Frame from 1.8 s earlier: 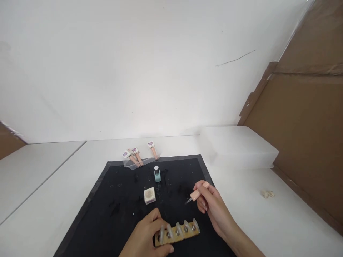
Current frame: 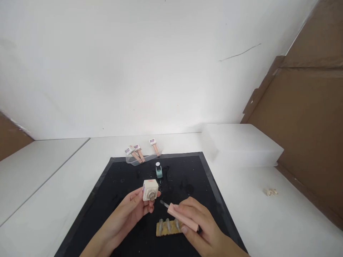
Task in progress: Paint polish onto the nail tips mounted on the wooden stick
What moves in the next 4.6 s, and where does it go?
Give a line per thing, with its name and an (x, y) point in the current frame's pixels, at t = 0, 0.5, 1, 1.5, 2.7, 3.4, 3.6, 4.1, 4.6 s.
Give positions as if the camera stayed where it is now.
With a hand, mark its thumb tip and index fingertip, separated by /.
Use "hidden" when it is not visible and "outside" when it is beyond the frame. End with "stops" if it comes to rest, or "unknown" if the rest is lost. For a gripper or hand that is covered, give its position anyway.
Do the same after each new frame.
pink polish brush cap: (181, 216) (180, 218) (177, 217) (176, 215) (187, 199) (195, 185) (196, 185) (198, 183) (200, 182)
square cream polish bottle: (151, 190) (152, 192) (153, 196) (153, 200) (152, 189) (154, 193) (153, 192) (150, 190) (150, 190)
left hand: (144, 190)/(156, 189) (146, 190)/(156, 189) (148, 198)/(158, 191) (152, 205)/(150, 204) (149, 186)/(152, 193) (153, 190)/(155, 187) (151, 189)/(153, 186) (147, 227)/(160, 212) (156, 234)/(160, 226)
right hand: (184, 224)/(171, 205) (183, 227)/(171, 208) (180, 222)/(168, 205) (178, 222)/(165, 205) (193, 192)/(179, 194) (201, 182)/(189, 180) (202, 180)/(190, 180) (202, 180)/(192, 177) (199, 180)/(194, 177)

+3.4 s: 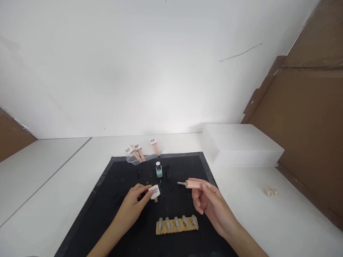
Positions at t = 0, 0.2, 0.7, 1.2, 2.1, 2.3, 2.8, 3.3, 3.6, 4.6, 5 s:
wooden stick with nail tips: (177, 225) (177, 225) (177, 225) (176, 224) (162, 206) (160, 209) (148, 216) (142, 209) (144, 211) (143, 214) (145, 215)
pink polish brush cap: (195, 184) (196, 184) (198, 182) (200, 181) (189, 187) (188, 188) (181, 196) (185, 195) (190, 200) (186, 205) (185, 205)
left hand: (153, 189)/(156, 187) (152, 188)/(154, 186) (148, 225)/(160, 211) (156, 233)/(160, 225) (145, 213)/(155, 203) (138, 217)/(161, 205) (165, 234)/(171, 209) (167, 220)/(166, 214) (170, 221)/(167, 218) (171, 223)/(167, 218) (172, 228)/(167, 221)
right hand: (201, 181)/(189, 180) (202, 180)/(190, 179) (202, 179)/(192, 176) (199, 179)/(194, 176) (186, 188)/(183, 182) (185, 190)/(182, 184) (178, 207)/(174, 194) (185, 196)/(176, 193) (192, 197)/(186, 198) (188, 201)/(183, 206) (187, 198)/(183, 206)

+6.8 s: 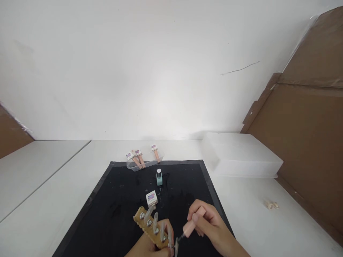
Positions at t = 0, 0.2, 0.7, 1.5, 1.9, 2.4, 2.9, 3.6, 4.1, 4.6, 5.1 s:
pink polish brush cap: (192, 223) (190, 221) (193, 215) (195, 216) (193, 212) (188, 223) (186, 214) (186, 223) (190, 220) (198, 240) (194, 242)
left hand: (174, 256)/(169, 245) (176, 256)/(168, 246) (176, 256)/(169, 247) (178, 252)/(171, 243) (174, 246)/(170, 242) (171, 244)/(168, 240) (172, 241)/(169, 237) (173, 244)/(169, 239) (176, 244)/(171, 239) (176, 245)/(172, 242) (173, 247)/(170, 242)
right hand: (191, 212)/(188, 224) (187, 212)/(185, 223) (193, 209)/(189, 219) (196, 208)/(190, 217) (197, 202)/(189, 211) (193, 209)/(185, 219) (190, 201)/(184, 211) (190, 205)/(184, 217) (193, 214)/(189, 217) (188, 239)/(194, 245) (186, 239)/(190, 246)

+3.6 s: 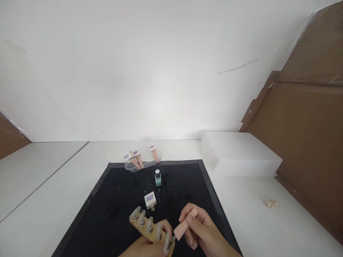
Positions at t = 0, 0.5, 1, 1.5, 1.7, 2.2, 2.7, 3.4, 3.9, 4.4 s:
wooden stick with nail tips: (151, 232) (152, 231) (152, 236) (152, 235) (152, 232) (152, 236) (151, 239) (150, 242) (148, 240) (148, 239)
pink polish brush cap: (184, 226) (188, 222) (197, 242) (192, 245) (195, 239) (193, 225) (192, 226) (194, 222) (194, 229) (194, 226)
left hand: (171, 247)/(167, 242) (174, 247)/(169, 242) (174, 248)/(170, 245) (171, 250)/(168, 245) (171, 249)/(167, 243) (174, 255)/(167, 247) (174, 255)/(169, 250) (175, 254)/(169, 252) (176, 253)/(169, 251) (176, 251)/(168, 250)
right hand: (188, 206)/(182, 219) (191, 216)/(187, 219) (186, 242)/(192, 247) (184, 242)/(188, 249) (188, 235)/(192, 246) (183, 224)/(190, 233) (181, 225)/(187, 236) (185, 220)/(193, 238) (184, 228)/(190, 244) (187, 223)/(192, 246)

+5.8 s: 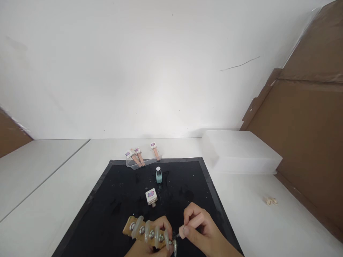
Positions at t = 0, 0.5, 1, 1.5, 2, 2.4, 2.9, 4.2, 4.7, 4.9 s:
pink polish brush cap: (191, 225) (190, 231) (190, 226) (191, 230) (189, 236) (190, 235) (191, 227) (191, 225) (191, 231) (192, 227)
right hand: (183, 226)/(187, 240) (180, 235)/(186, 245) (179, 226)/(181, 234) (183, 235)/(186, 242) (181, 239)/(183, 247) (180, 238)/(181, 247) (183, 233)/(182, 237) (182, 230)/(182, 239) (181, 237)/(182, 242) (182, 232)/(183, 242)

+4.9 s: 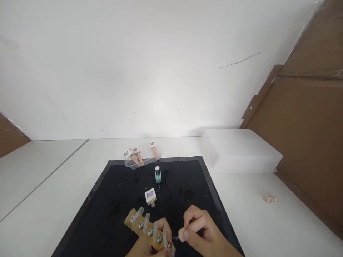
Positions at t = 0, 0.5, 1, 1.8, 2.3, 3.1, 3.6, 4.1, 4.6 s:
pink polish brush cap: (191, 228) (192, 228) (192, 219) (191, 221) (193, 219) (192, 217) (195, 215) (192, 231) (190, 225)
left hand: (173, 249)/(166, 244) (173, 248)/(166, 244) (173, 250)/(167, 245) (176, 254)/(168, 248) (176, 255)/(169, 250) (174, 245)/(168, 243) (174, 243)/(169, 240) (170, 238)/(168, 234) (172, 244)/(169, 237)
right hand: (182, 234)/(182, 244) (184, 229)/(185, 242) (183, 221)/(187, 239) (182, 222)/(187, 238) (183, 220)/(189, 240) (185, 220)/(187, 236) (187, 215)/(189, 231) (193, 234)/(183, 230) (188, 224)/(181, 223)

